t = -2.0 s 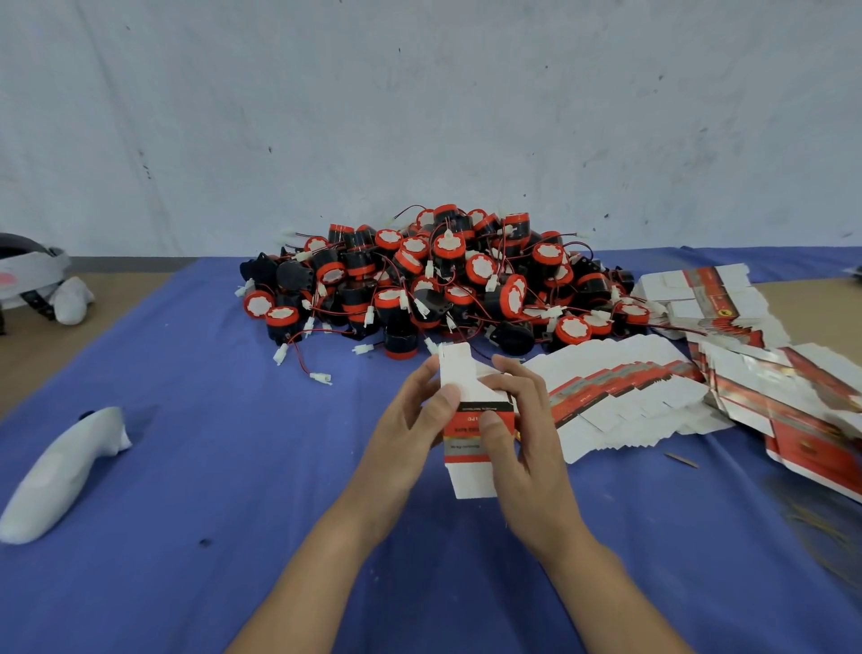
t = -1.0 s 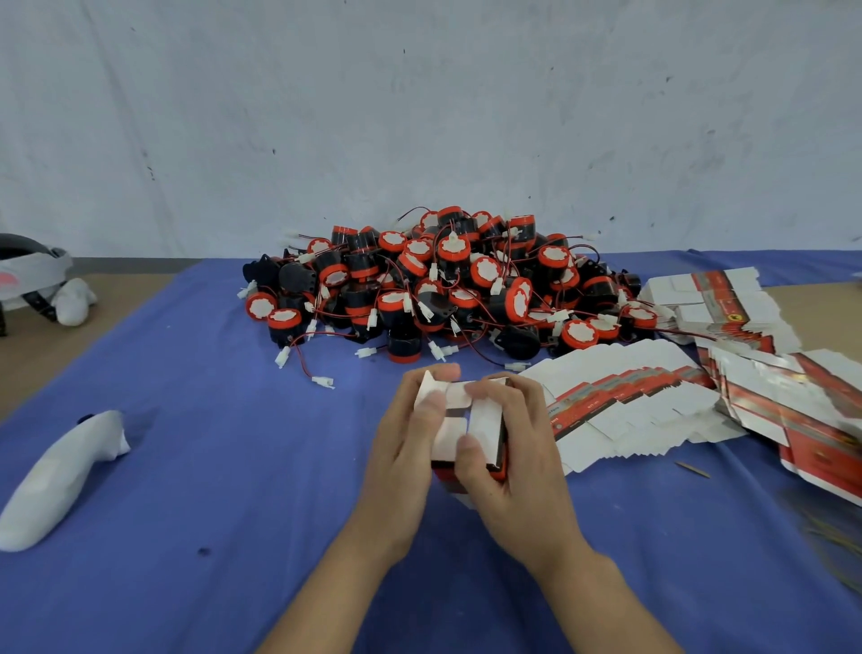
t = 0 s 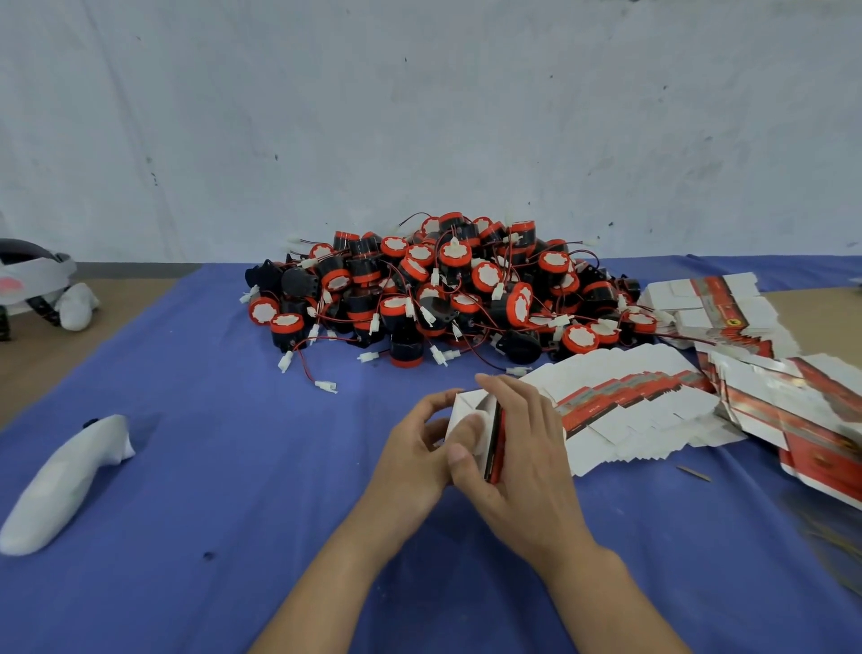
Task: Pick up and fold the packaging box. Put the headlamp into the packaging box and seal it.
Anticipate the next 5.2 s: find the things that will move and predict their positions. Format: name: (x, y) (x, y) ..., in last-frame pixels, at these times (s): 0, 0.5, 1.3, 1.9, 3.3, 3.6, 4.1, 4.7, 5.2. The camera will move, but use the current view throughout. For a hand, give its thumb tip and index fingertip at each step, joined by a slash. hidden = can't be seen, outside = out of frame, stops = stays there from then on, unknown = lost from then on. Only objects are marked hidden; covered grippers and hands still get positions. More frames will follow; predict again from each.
red and white packaging box: (475, 436) (477, 431) (443, 405) (460, 424) (462, 409) stops
red and black headlamp: hidden hidden hidden hidden hidden hidden (423, 279) (530, 394) (554, 382)
left hand: (479, 415)/(473, 394) (457, 399)/(475, 384) (457, 442)/(480, 438) (453, 424)/(472, 411) (447, 333)/(439, 299) (456, 318)/(435, 297) (438, 266)/(419, 244) (574, 419)/(539, 324) (564, 414)/(563, 418)
right hand: (454, 436)/(476, 377) (464, 430)/(486, 368) (498, 414)/(496, 362) (495, 416)/(501, 367) (547, 391)/(549, 358) (548, 392)/(549, 360) (563, 398)/(566, 364) (553, 372)/(520, 356) (591, 374)/(559, 358)

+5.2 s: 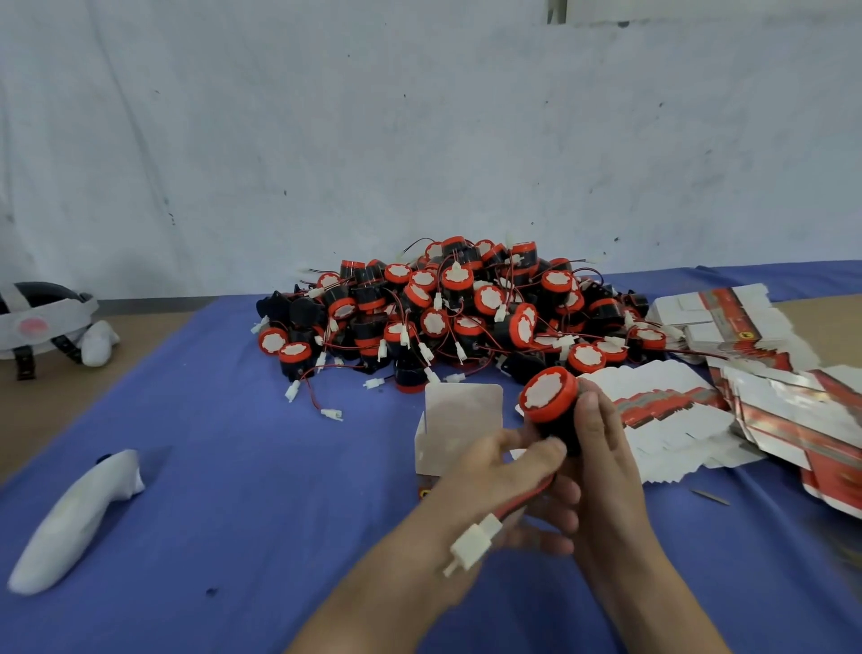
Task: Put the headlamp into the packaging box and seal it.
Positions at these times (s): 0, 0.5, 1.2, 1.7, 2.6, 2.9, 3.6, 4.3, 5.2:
red and white packaging box: (455, 445) (455, 445) (455, 445) (455, 445) (464, 471) (472, 469) (466, 466) stops
red and black headlamp: (552, 406) (558, 412) (535, 460) (514, 473) (456, 428) (464, 441) (464, 457) stops
left hand: (562, 439)/(564, 443) (550, 453)/(546, 461) (510, 484)/(517, 454) (506, 505)/(499, 481) (455, 439)/(451, 398) (465, 456)/(451, 417) (443, 456)/(446, 450) (464, 391)/(462, 394) (415, 436)/(424, 434)
right hand: (590, 397)/(558, 381) (594, 394)/(544, 390) (567, 403)/(492, 458) (570, 401)/(493, 491) (478, 458)/(486, 410) (477, 460)/(493, 416) (483, 459)/(495, 418) (465, 446)/(481, 426) (469, 456)/(477, 432)

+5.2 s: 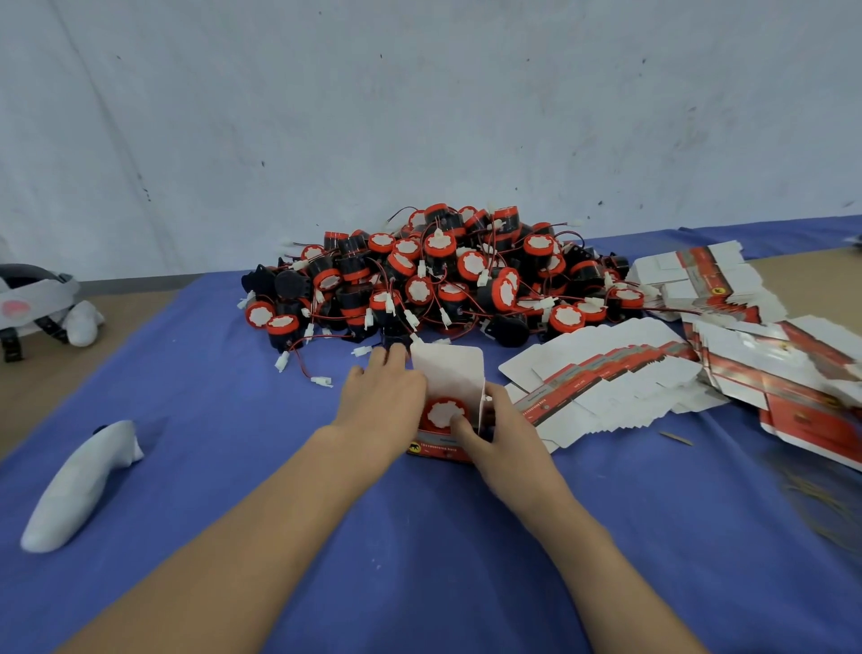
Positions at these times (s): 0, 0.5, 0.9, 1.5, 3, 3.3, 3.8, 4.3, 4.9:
red and white packaging box: (446, 418) (442, 419) (448, 427) (448, 434) (444, 443) (443, 443) (443, 442) (462, 428) outside
left hand: (402, 397)/(410, 394) (390, 388)/(408, 383) (413, 399)/(416, 381) (401, 416)/(431, 416) (432, 441)/(446, 430) (432, 456)/(447, 421) (432, 454)/(447, 432) (420, 389)/(446, 392) outside
right hand: (452, 411)/(459, 389) (487, 382)/(481, 358) (467, 405)/(474, 367) (489, 411)/(462, 407) (451, 439)/(449, 436) (449, 456)/(446, 433) (446, 454)/(438, 440) (472, 407)/(458, 409) outside

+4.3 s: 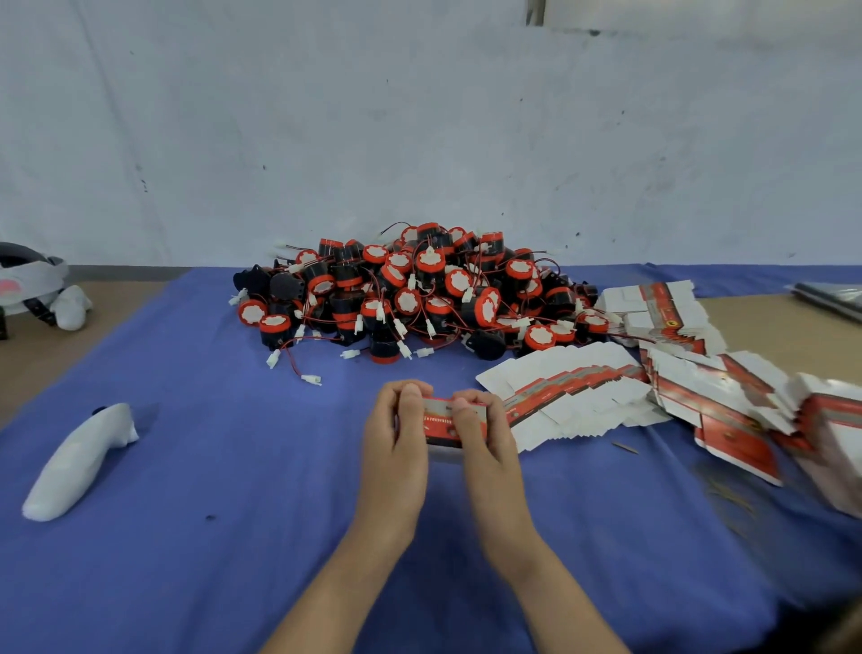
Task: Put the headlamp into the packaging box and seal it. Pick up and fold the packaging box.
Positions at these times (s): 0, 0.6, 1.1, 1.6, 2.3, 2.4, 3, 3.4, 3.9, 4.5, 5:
red and white packaging box: (444, 425) outside hidden hidden hidden hidden hidden hidden hidden hidden hidden
red and white packaging box: hidden hidden hidden hidden (511, 406) (511, 406) (506, 416) (503, 426) (502, 419) (488, 421) (503, 399)
left hand: (410, 389)/(433, 392) outside unknown
right hand: (454, 407)/(442, 408) outside unknown

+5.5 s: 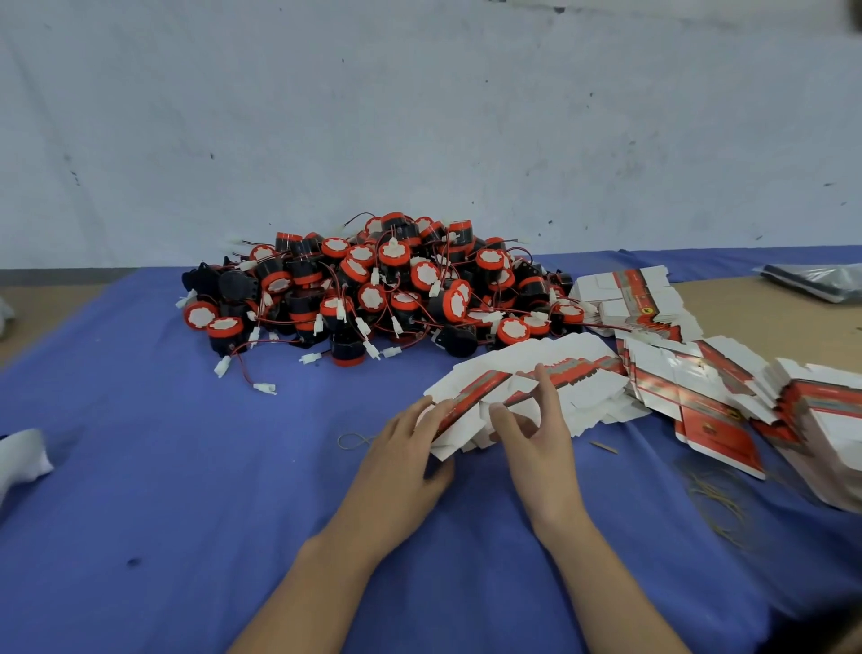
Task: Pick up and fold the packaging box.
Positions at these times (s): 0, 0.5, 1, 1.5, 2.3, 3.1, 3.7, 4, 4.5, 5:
red and white packaging box: (470, 403) (467, 416) (407, 383) (393, 415) (418, 430) (427, 427) (425, 422) (423, 423) (424, 421) (401, 407)
left hand: (451, 456)/(455, 394) (471, 449)/(464, 376) (465, 414)/(392, 326) (366, 383)/(372, 326) (410, 407)/(414, 389) (427, 382)/(455, 384) (426, 395)/(445, 372) (425, 393)/(450, 373) (434, 400)/(441, 374) (410, 382)/(407, 347)
right hand: (494, 408)/(530, 359) (491, 427)/(487, 368) (456, 379)/(439, 323) (408, 406)/(410, 352) (423, 420)/(417, 377) (423, 418)/(433, 376) (418, 411)/(430, 370) (432, 409)/(438, 369) (441, 405)/(441, 367) (436, 409)/(434, 356)

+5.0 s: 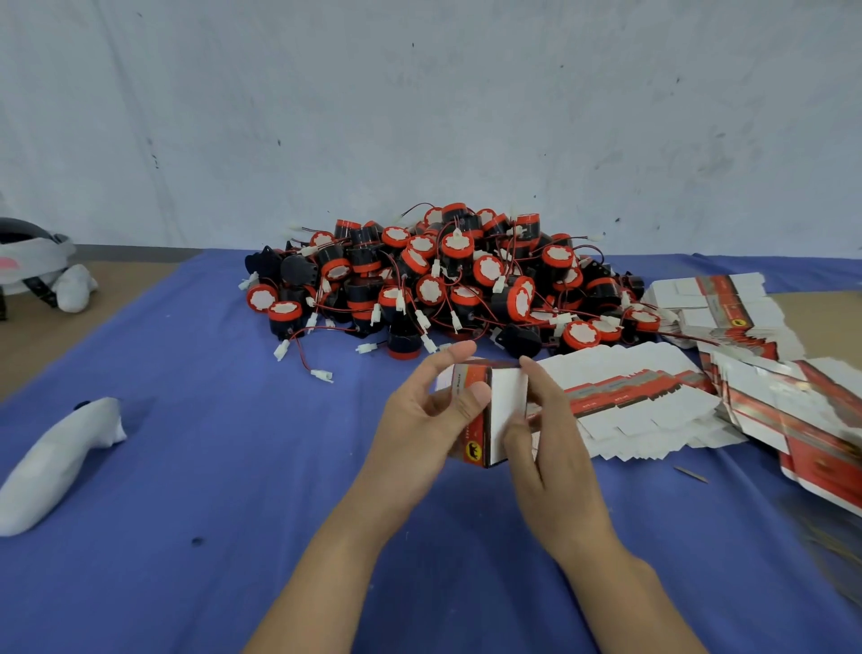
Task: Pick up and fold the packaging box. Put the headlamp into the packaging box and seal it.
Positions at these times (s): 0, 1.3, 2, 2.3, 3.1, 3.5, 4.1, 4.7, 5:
red and black headlamp: (404, 342) (403, 330) (411, 399) (483, 434) (477, 455) (477, 449) (462, 443) (462, 460) (467, 453)
left hand: (489, 385)/(484, 346) (421, 335)/(399, 328) (422, 426)/(399, 362) (467, 470)/(477, 398) (467, 489)/(449, 418) (475, 483)/(448, 416) (434, 476)/(434, 428) (420, 458)/(445, 433) (423, 451)/(456, 412)
right hand: (512, 416)/(515, 359) (471, 449)/(504, 372) (490, 437)/(511, 382) (447, 461)/(472, 394) (467, 467)/(473, 413) (466, 459)/(472, 412) (450, 461)/(470, 409) (445, 482)/(467, 422) (452, 466)/(483, 424)

